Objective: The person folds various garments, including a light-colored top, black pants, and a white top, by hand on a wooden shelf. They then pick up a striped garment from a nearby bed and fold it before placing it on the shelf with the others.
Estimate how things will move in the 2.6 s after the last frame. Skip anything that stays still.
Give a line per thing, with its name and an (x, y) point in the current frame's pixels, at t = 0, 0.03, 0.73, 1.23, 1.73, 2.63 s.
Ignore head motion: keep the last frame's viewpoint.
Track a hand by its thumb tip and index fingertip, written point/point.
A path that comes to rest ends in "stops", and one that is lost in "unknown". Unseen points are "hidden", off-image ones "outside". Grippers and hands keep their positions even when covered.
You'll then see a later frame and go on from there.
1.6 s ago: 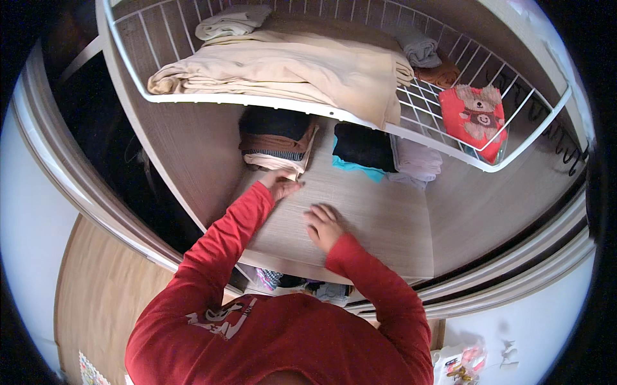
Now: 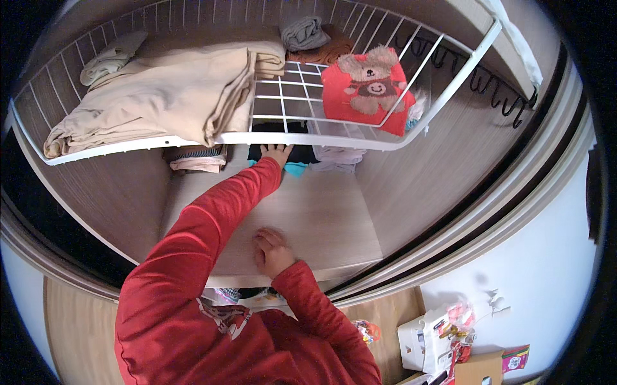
left hand: (284, 154)/(290, 144) (283, 155)/(290, 145) (277, 161)/(290, 145) (217, 172)/(218, 169) (217, 194)/(216, 194) (234, 332)/(236, 329)
right hand: (261, 250)/(257, 240) (261, 250)/(257, 239) (259, 250)/(255, 239) (262, 246)/(257, 239) (264, 245)/(259, 239) (270, 341)/(267, 337)

